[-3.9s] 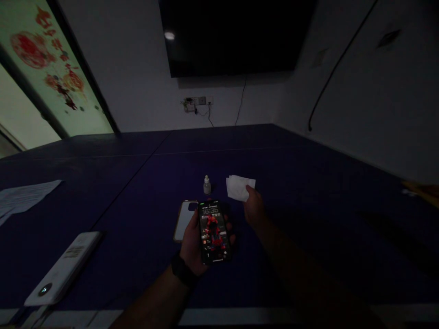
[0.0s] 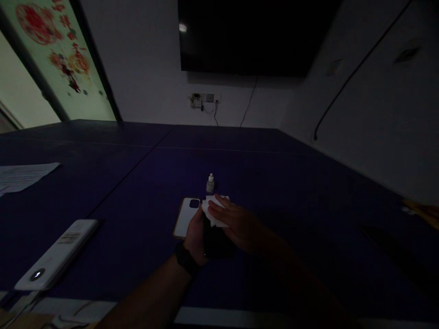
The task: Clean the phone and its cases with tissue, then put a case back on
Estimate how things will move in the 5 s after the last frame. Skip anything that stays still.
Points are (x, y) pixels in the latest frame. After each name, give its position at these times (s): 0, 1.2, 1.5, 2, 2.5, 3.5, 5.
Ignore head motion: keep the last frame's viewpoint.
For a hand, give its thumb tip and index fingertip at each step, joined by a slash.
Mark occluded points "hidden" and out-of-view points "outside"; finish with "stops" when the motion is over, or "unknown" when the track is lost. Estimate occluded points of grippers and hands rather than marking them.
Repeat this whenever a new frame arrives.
black smartphone: (217, 232) (212, 220) (204, 215) (202, 210) (204, 215) (203, 205) (205, 216)
white tissue: (215, 210) (227, 206) (219, 223) (212, 232) (218, 218) (207, 228) (223, 218)
left hand: (206, 201)/(222, 201) (199, 198)/(211, 193) (192, 198)/(205, 191) (189, 198)/(201, 192) (190, 198)/(202, 192) (193, 199)/(209, 194) (192, 200)/(205, 193)
right hand: (227, 225)/(208, 208) (232, 213)/(220, 202) (231, 236)/(211, 228) (226, 244)/(207, 231) (228, 235)/(207, 222) (220, 245)/(199, 229) (232, 229)/(216, 217)

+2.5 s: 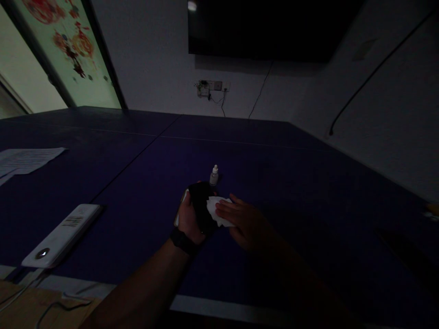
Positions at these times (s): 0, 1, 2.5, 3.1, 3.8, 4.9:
black smartphone: (205, 207) (205, 197) (207, 209) (206, 203) (208, 205) (223, 220)
white tissue: (220, 211) (208, 221) (225, 212) (214, 223) (220, 216) (228, 193)
left hand: (192, 189)/(205, 184) (195, 191)/(212, 187) (194, 192)/(208, 185) (195, 191)/(211, 187) (196, 190)/(212, 185) (210, 193)/(229, 193)
right hand: (229, 229)/(208, 214) (221, 238)/(200, 221) (234, 224)/(218, 210) (229, 238)/(207, 226) (230, 227)/(215, 219) (233, 211)/(221, 196)

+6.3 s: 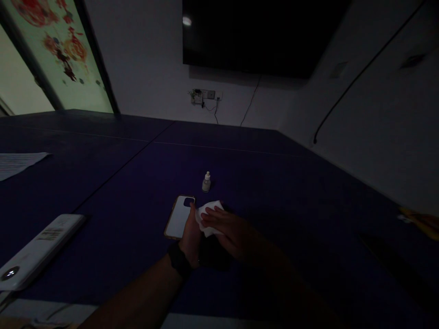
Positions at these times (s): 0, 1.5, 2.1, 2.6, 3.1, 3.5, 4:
black smartphone: hidden (208, 218) (209, 222) (203, 203) (203, 210) (201, 210) (201, 205)
white tissue: (209, 218) (213, 227) (242, 201) (209, 225) (205, 241) (215, 230) (205, 235)
right hand: (220, 227)/(203, 217) (221, 235)/(203, 225) (247, 201)/(232, 204) (222, 246)/(199, 231) (221, 259)/(199, 247) (215, 256)/(203, 231) (204, 246)/(198, 238)

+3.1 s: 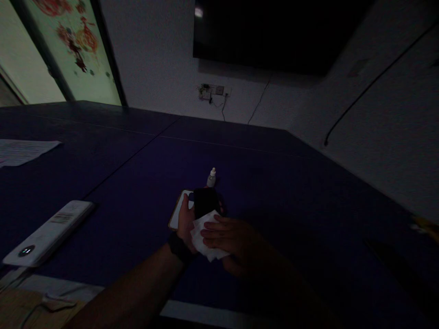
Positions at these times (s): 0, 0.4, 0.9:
white tissue: (209, 236) (218, 226) (208, 231)
left hand: (189, 193)/(216, 194) (187, 193)/(209, 188) (188, 193)/(213, 195)
right hand: (223, 255)/(202, 242) (217, 252)/(207, 226) (207, 241)/(201, 233)

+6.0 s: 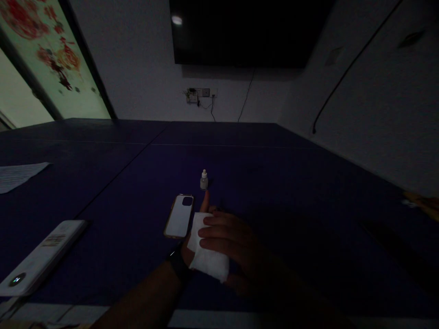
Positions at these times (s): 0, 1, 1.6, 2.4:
white tissue: (209, 247) (248, 190) (235, 193) (215, 229)
left hand: (221, 222)/(227, 215) (230, 249)/(206, 191) (230, 247)/(206, 191) (230, 250)/(212, 193)
right hand: (223, 280)/(199, 241) (240, 208)/(251, 180) (233, 196)/(237, 188) (232, 237)/(212, 221)

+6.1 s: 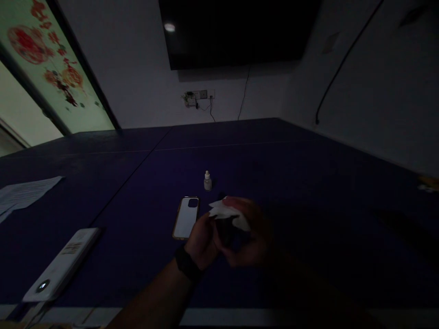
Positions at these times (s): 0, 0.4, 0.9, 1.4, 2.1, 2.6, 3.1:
black smartphone: (227, 231) (236, 231) (232, 234) (223, 247) (231, 237) (228, 244) (235, 236)
white tissue: (228, 213) (238, 200) (237, 200) (230, 228) (237, 213) (240, 226) (253, 196)
left hand: (220, 209)/(230, 211) (253, 247)/(242, 210) (251, 268)/(238, 217) (241, 251)/(236, 224) (242, 255)/(236, 220) (242, 261)/(239, 224) (242, 267)/(238, 222)
right hand: (222, 245)/(229, 204) (234, 224)/(238, 192) (246, 202)/(235, 203) (245, 237)/(227, 220) (249, 226)/(234, 220) (250, 231)/(236, 226) (254, 197)/(248, 201)

